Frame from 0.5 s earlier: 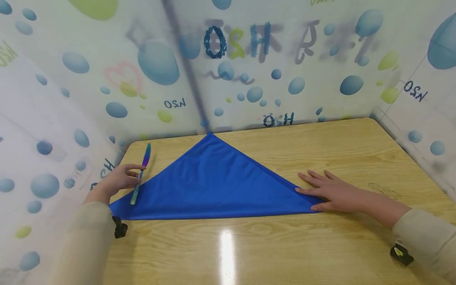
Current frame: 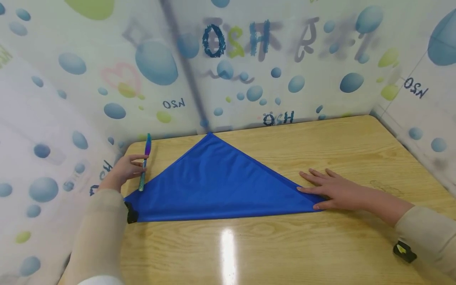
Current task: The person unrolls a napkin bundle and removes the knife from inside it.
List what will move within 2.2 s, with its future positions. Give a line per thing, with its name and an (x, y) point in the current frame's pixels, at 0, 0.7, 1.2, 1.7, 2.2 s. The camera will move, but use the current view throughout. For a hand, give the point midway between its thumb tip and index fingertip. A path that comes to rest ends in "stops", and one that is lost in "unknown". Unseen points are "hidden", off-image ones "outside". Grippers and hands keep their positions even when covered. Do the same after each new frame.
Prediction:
iridescent table knife: (145, 162) (151, 163) (154, 165) stops
left hand: (143, 163) (148, 163) stops
right hand: (301, 199) (311, 202) stops

